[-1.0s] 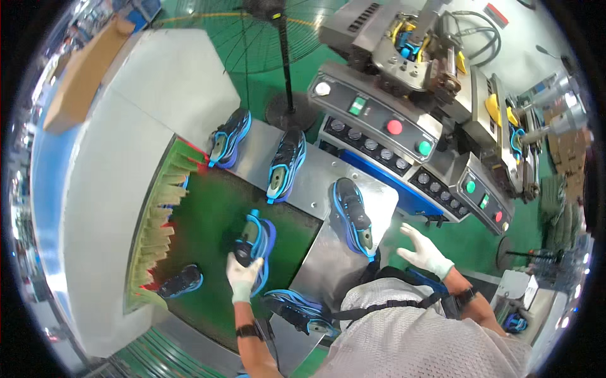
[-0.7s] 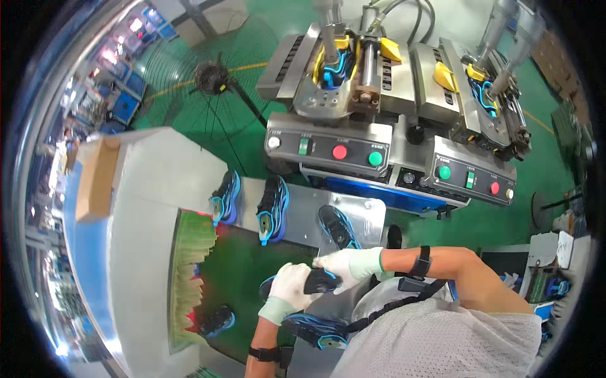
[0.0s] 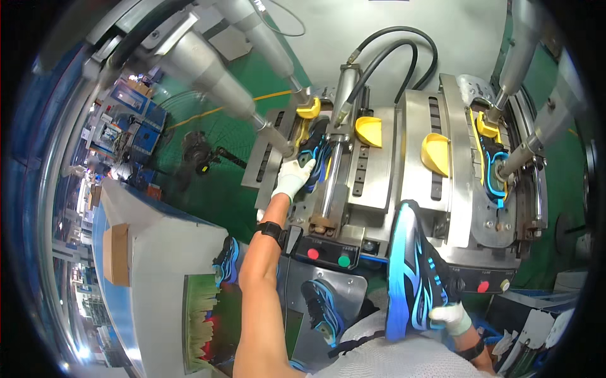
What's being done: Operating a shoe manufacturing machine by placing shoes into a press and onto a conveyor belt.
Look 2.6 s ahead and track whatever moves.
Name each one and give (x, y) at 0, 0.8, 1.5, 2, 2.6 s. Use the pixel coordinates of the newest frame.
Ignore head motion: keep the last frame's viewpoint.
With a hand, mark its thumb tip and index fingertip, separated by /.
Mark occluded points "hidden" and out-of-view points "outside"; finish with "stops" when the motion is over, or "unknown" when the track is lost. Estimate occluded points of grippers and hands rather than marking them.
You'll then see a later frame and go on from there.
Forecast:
black and blue sneaker: (415, 272) (339, 223) (322, 156) (298, 172) (301, 164)
black and blue sneaker: (314, 153) (269, 253) (297, 331) (297, 329) (301, 323)
left hand: (312, 164)/(292, 157) (272, 272)/(252, 259) (317, 342)/(299, 343) (317, 338)/(300, 340) (322, 337)/(303, 333)
right hand: (426, 317)/(426, 280) (358, 233)/(352, 225) (312, 149)/(322, 144) (296, 190)/(300, 168) (329, 315)/(334, 291)

